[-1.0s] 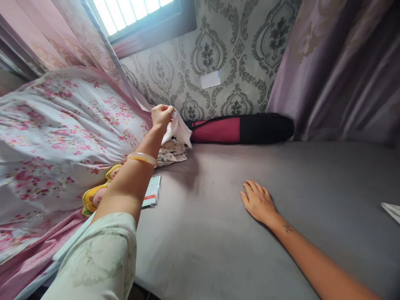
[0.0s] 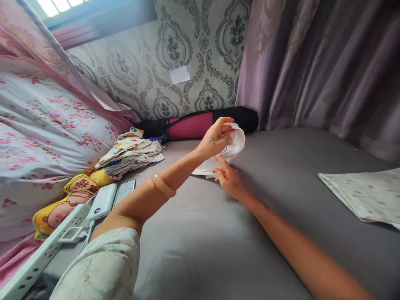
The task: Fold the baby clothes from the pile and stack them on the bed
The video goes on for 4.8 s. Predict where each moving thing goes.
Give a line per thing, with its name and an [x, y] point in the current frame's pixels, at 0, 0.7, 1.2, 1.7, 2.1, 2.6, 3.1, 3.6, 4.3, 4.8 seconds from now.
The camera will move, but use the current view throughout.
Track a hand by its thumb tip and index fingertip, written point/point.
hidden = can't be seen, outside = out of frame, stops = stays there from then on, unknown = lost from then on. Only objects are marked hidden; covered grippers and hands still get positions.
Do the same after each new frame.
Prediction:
white long-sleeved baby shirt: [229, 150] [217, 155] [224, 161] [248, 173] [253, 174] [248, 175] [237, 164] [219, 167] [216, 148] [217, 136]
left hand: [232, 137]/[235, 123] [222, 133]/[222, 124] [204, 136]/[201, 138] [215, 146]/[213, 152] [224, 167]/[223, 162] [220, 165]/[216, 168] [201, 135]/[199, 137] [191, 149]/[190, 151] [180, 115]/[179, 116] [187, 107]/[184, 110]
right hand: [217, 170]/[213, 157] [220, 165]/[216, 165] [246, 149]/[246, 141] [265, 149]/[267, 147] [269, 145]/[270, 146] [263, 146]/[265, 146] [261, 139]/[260, 141] [242, 144]/[245, 146] [250, 112]/[249, 113] [251, 98]/[251, 101]

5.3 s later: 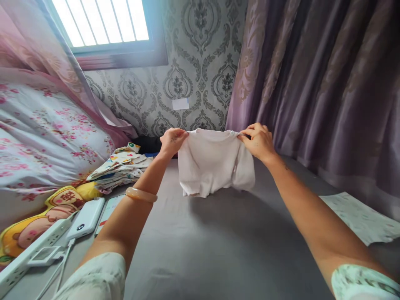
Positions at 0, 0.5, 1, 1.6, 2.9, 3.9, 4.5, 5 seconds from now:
white long-sleeved baby shirt: [213, 160] [214, 163] [213, 168] [214, 226] [209, 206] [209, 200] stops
right hand: [237, 134]/[237, 135] [239, 132]/[239, 137] [251, 137]/[250, 138] [225, 182]/[230, 183] [220, 172]/[221, 172] [259, 202]/[262, 203] [273, 184]/[269, 186] [281, 194]/[273, 194]

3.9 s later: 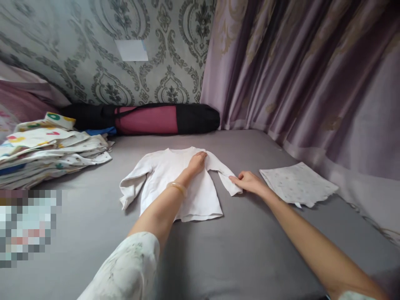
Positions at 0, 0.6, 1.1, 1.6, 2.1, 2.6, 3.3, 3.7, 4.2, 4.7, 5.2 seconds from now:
left hand: [203, 159]/[209, 156] [203, 158]/[208, 154] [210, 161]/[209, 156] [210, 162]/[209, 155] [211, 162]/[209, 155] [209, 163]/[210, 154] [211, 162]/[210, 156] [200, 171]/[200, 166] [134, 186]/[136, 181] [128, 195]/[127, 196] [124, 192]/[117, 193]
right hand: [234, 179]/[236, 179] [249, 160]/[244, 162] [254, 168]/[247, 168] [248, 163]/[247, 163] [251, 163]/[247, 162] [206, 157]/[208, 153] [235, 163]/[236, 158] [209, 158]/[207, 151] [185, 155]/[189, 149] [163, 155]/[159, 151] [156, 156]/[153, 153]

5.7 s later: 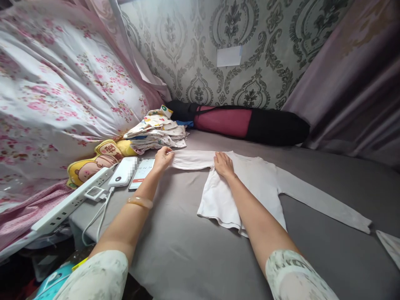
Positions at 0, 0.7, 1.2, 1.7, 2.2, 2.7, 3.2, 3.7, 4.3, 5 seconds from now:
left hand: [173, 153]/[172, 153] [187, 152]/[189, 151] [203, 160]/[201, 154] [183, 158]/[182, 150] [191, 171]/[189, 171] [208, 202]/[199, 206] [208, 200]/[202, 189] [204, 203]/[204, 201] [189, 152]/[184, 151] [210, 168]/[207, 170]
right hand: [215, 157]/[215, 153] [211, 159]/[214, 153] [213, 159]/[214, 153] [213, 157]/[216, 151] [281, 195]/[275, 195] [282, 236]/[289, 248] [283, 232]/[284, 229] [287, 243]/[278, 235] [300, 216]/[289, 213] [285, 195]/[280, 193]

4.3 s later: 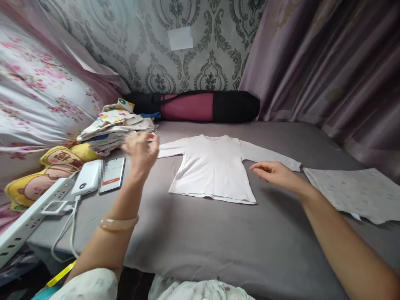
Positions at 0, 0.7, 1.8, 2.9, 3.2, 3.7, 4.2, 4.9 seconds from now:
left hand: [155, 140]/[151, 140] [184, 153]/[182, 156] [205, 159]/[204, 154] [212, 186]/[210, 171] [213, 191]/[210, 172] [231, 173]/[230, 163] [247, 178]/[244, 164] [237, 155]/[238, 153]
right hand: [253, 170]/[248, 171] [246, 160]/[244, 160] [223, 162]/[225, 153] [217, 185]/[217, 170] [231, 182]/[225, 173] [294, 165]/[291, 161] [290, 153]/[291, 152] [282, 129]/[287, 127]

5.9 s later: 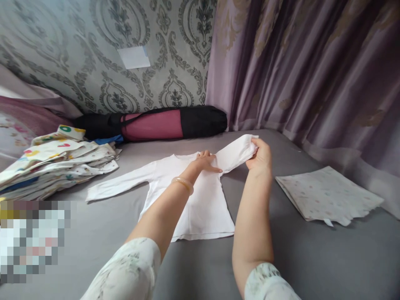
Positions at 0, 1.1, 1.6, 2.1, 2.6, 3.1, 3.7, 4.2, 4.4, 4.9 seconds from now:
left hand: [222, 172]/[216, 157] [194, 161]/[190, 157] [175, 159]/[179, 162] [185, 164]/[177, 155] [175, 166]/[179, 155] [173, 167]/[177, 160] [173, 171]/[177, 159] [183, 169]/[181, 163] [184, 170]/[180, 164] [173, 169]/[175, 163]
right hand: [249, 137]/[250, 138] [208, 142]/[209, 140] [187, 154]/[186, 154] [205, 153]/[201, 152] [217, 156]/[212, 151] [200, 162]/[207, 156] [199, 162]/[208, 157] [200, 162]/[210, 154] [200, 162]/[210, 154] [189, 168]/[191, 160]

